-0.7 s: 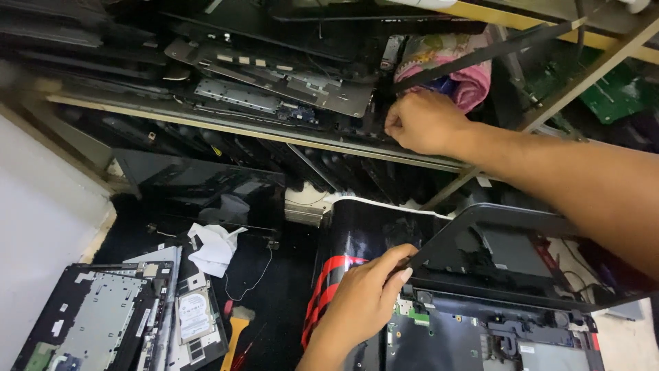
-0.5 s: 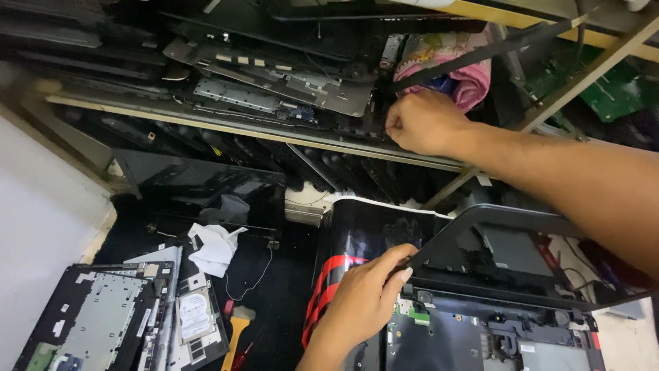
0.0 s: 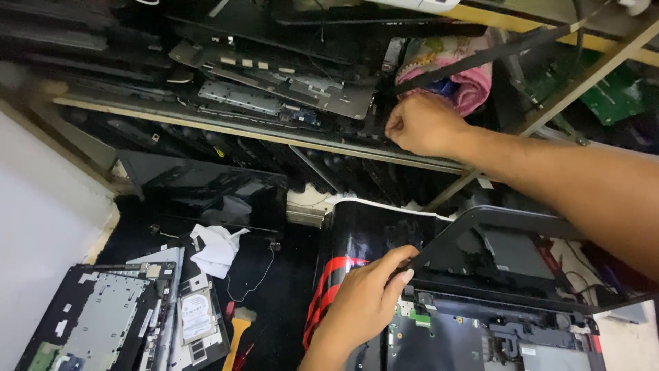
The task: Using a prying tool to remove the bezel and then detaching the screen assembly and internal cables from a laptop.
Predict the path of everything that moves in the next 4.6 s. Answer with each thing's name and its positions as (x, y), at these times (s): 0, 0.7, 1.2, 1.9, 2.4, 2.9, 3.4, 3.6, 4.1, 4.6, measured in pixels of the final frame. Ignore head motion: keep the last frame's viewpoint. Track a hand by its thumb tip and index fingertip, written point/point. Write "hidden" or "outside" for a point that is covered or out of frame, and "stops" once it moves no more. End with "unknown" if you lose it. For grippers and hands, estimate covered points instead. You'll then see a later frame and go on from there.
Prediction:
black laptop with exposed internals: (500, 306) (499, 307) (499, 307) (497, 307) (498, 310) (515, 326) (523, 337) (521, 333) (505, 323) (434, 282)
left hand: (406, 273)/(415, 255) (405, 273)/(414, 254) (404, 273)/(414, 255) (403, 273)/(413, 255) (403, 273)/(412, 254) (405, 278)/(409, 250) (406, 278)/(412, 250) (406, 275)/(411, 247) (405, 274)/(405, 244) (359, 250)/(355, 230)
right hand: (392, 130)/(389, 136) (395, 132)/(391, 140) (410, 129)/(409, 132) (400, 131)/(399, 136) (416, 128)/(419, 132) (444, 353)/outside (366, 369)/outside (379, 370)/(370, 366) outside outside

